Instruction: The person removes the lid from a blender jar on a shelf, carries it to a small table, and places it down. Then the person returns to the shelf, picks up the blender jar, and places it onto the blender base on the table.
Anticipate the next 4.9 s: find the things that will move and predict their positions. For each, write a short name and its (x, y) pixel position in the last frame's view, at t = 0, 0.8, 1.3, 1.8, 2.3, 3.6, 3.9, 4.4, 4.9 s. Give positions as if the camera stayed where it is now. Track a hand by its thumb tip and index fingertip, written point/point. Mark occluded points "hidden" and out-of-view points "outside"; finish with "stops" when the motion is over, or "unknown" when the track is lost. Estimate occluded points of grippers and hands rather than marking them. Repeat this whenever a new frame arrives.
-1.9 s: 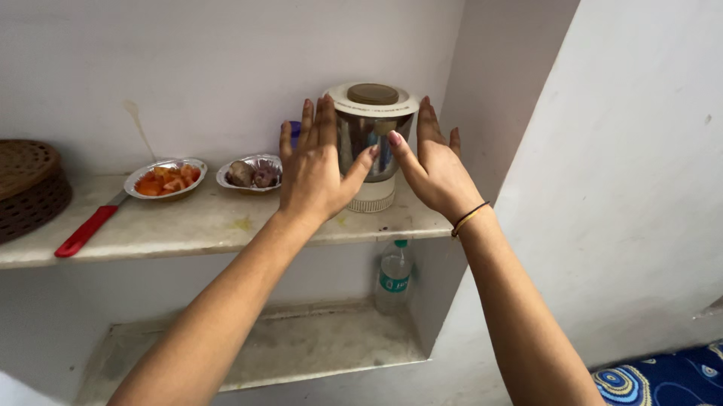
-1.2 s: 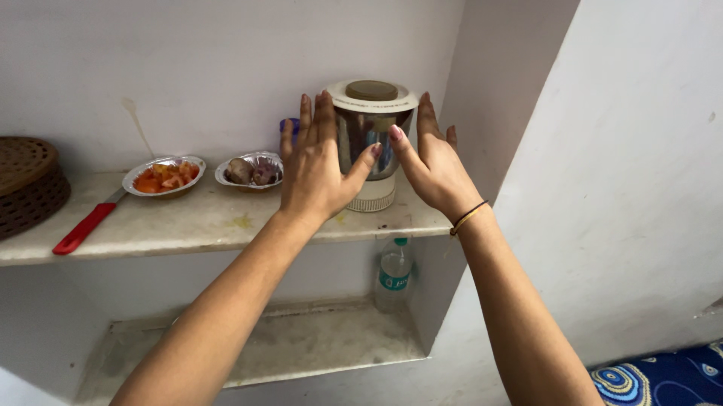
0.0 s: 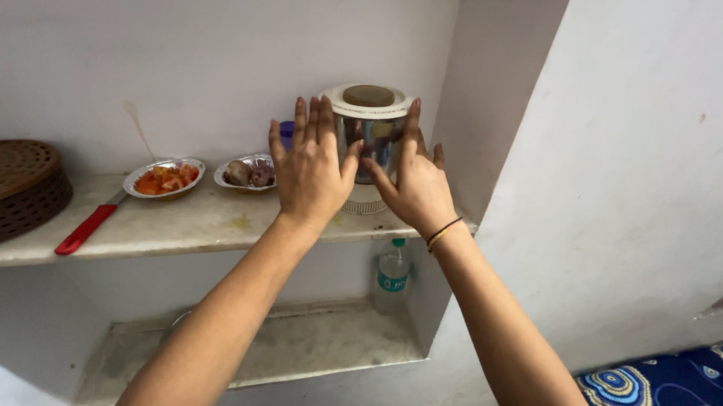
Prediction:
white round blender lid: (367, 99) (367, 99) (367, 99) (350, 100) (351, 99) (356, 92) stops
left hand: (358, 142)/(321, 100) (351, 136)/(356, 109) (346, 133)/(354, 105) (348, 132)/(353, 104) (349, 136)/(353, 102) (349, 130)/(355, 100) (348, 130)/(355, 100) (349, 130)/(356, 100) (353, 122)/(354, 115)
right hand: (366, 163)/(427, 105) (343, 182)/(407, 128) (338, 175)/(402, 127) (336, 174)/(402, 124) (334, 173)/(404, 124) (335, 171)/(405, 121) (336, 172)/(405, 120) (333, 172)/(404, 123) (334, 167)/(406, 117)

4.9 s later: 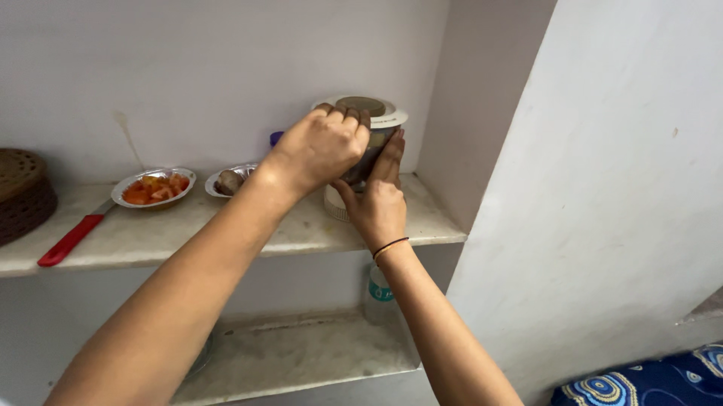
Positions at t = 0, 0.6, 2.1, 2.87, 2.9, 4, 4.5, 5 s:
white round blender lid: (359, 111) (359, 112) (349, 107) (330, 145) (330, 145) (287, 211) (250, 281) (229, 337)
left hand: (349, 136)/(350, 128) (351, 139)/(356, 117) (326, 137)/(337, 111) (304, 189)/(313, 165) (304, 191)/(314, 167) (256, 262)/(242, 227) (218, 344)/(180, 303) outside/(162, 373)
right hand: (329, 180)/(403, 131) (329, 182)/(401, 136) (377, 150)/(396, 115) (387, 169)/(371, 141) (387, 174)/(373, 141) (346, 236)/(331, 194) (314, 302)/(302, 251) (299, 349)/(287, 293)

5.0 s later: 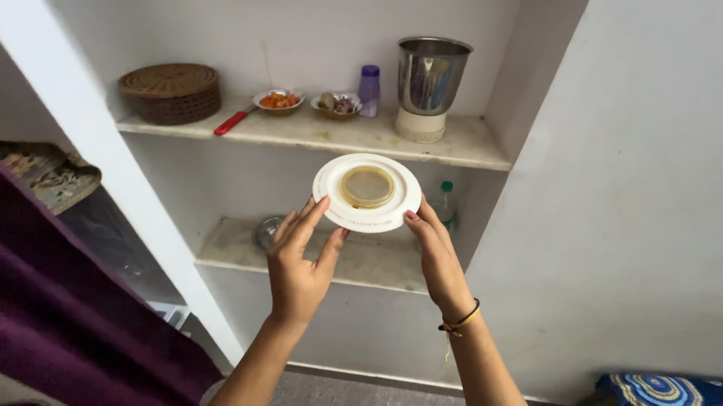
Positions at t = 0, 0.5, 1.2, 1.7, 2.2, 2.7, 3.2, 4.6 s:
white round blender lid: (367, 192) (351, 217) (253, 252) (169, 287) (129, 332) outside outside hidden
left hand: (342, 231)/(327, 197) (328, 259)/(310, 226) (235, 304)/(205, 274) (154, 351)/(109, 327) outside/(60, 398) outside outside unknown
right hand: (411, 215)/(407, 184) (397, 239)/(392, 207) (308, 268)/(302, 230) (233, 290)/(223, 251) (206, 317)/(181, 281) outside/(126, 388) outside unknown

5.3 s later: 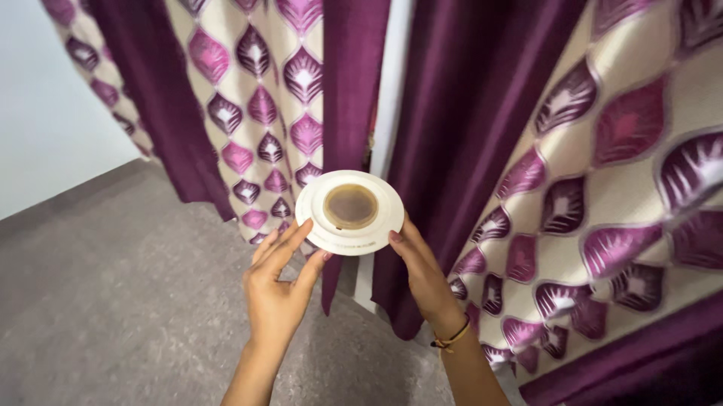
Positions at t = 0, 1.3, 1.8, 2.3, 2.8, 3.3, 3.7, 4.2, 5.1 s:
white round blender lid: (350, 211) (202, 259) (150, 260) (57, 258) (10, 259) (0, 239) outside outside outside
left hand: (327, 253)/(308, 223) (187, 320)/(137, 297) (139, 319)/(86, 300) (47, 319)/outside (3, 314)/outside (1, 287)/outside (4, 277)/outside outside outside
right hand: (395, 233)/(392, 203) (260, 267)/(248, 232) (213, 263)/(198, 232) (129, 254)/(118, 227) (82, 249)/(68, 224) (72, 228)/(57, 210) (65, 218)/(50, 203) (47, 210)/(29, 196) outside

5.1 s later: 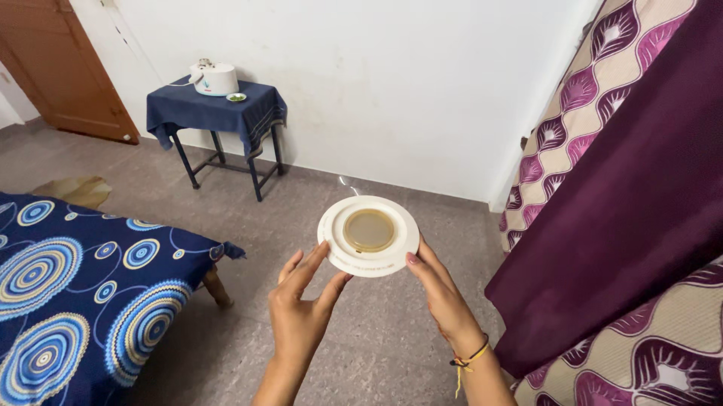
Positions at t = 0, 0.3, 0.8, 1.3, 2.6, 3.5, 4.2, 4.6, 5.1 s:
white round blender lid: (368, 235) (366, 219) (361, 191) (365, 161) (345, 107) (338, 83) (340, 73) (340, 71) (336, 69)
left hand: (348, 274)/(328, 246) (345, 257)/(327, 232) (346, 223)/(329, 201) (354, 189)/(336, 170) (336, 128)/(322, 114) (330, 100)/(319, 87) (334, 88)/(323, 78) (335, 86)/(324, 76) (331, 83)/(321, 73)
right hand: (410, 256)/(407, 225) (405, 240)/(403, 213) (397, 206)/(395, 186) (397, 171)/(391, 155) (369, 113)/(365, 105) (359, 87)/(356, 84) (360, 78)/(358, 75) (361, 75)/(358, 74) (356, 72)/(353, 70)

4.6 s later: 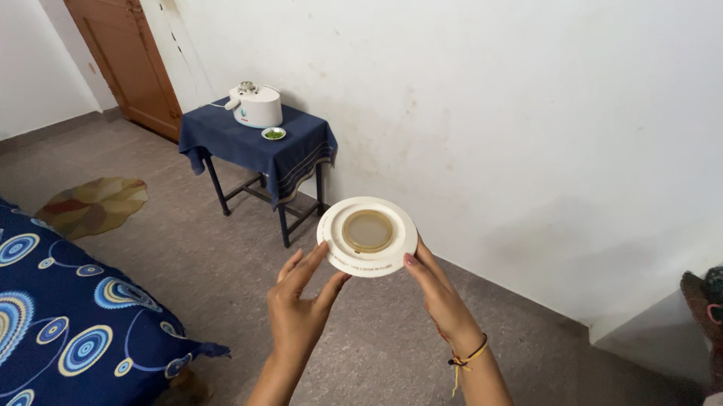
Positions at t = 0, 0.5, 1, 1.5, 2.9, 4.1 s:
white round blender lid: (367, 235) (363, 218) (349, 184) (348, 166) (360, 126) (343, 99)
left hand: (346, 276)/(328, 248) (344, 254)/(326, 229) (332, 215)/(315, 191) (331, 193)/(317, 173) (351, 147)/(338, 133) (335, 116)/(323, 104)
right hand: (410, 256)/(408, 229) (402, 234)/(400, 211) (385, 199)/(384, 181) (378, 180)/(380, 166) (386, 134)/(381, 124) (365, 104)/(361, 98)

